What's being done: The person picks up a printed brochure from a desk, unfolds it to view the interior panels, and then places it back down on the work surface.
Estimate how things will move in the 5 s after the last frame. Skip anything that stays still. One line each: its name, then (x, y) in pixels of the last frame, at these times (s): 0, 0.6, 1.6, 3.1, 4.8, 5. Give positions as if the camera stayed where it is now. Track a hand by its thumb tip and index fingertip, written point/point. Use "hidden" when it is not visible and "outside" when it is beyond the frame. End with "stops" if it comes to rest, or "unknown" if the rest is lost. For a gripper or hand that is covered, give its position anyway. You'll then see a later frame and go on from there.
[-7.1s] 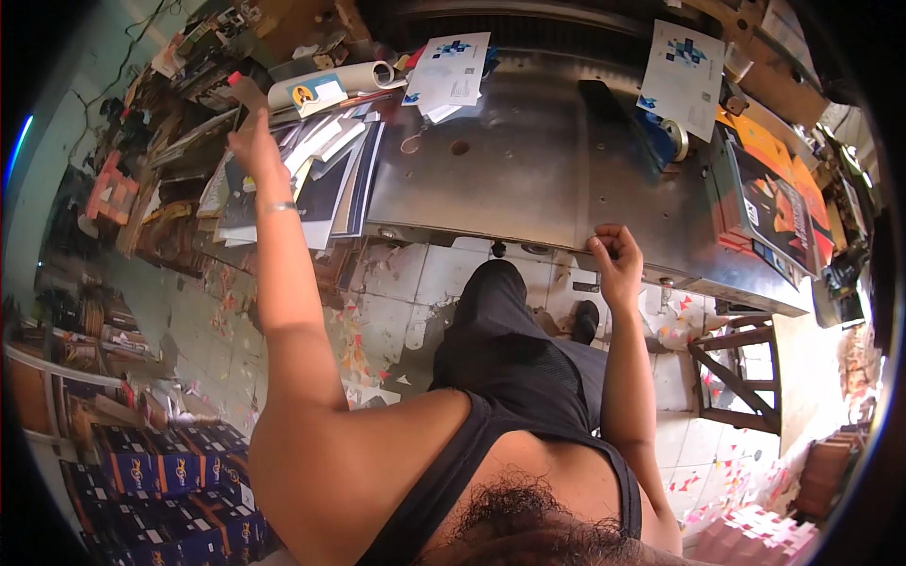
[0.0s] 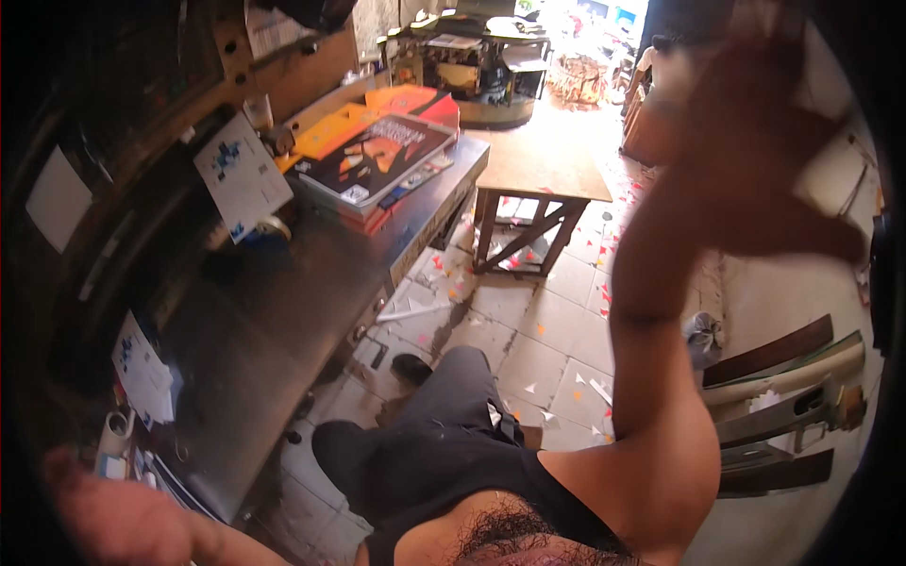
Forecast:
right hand: (774, 79)/(745, 27) (363, 370)/(335, 319) unknown

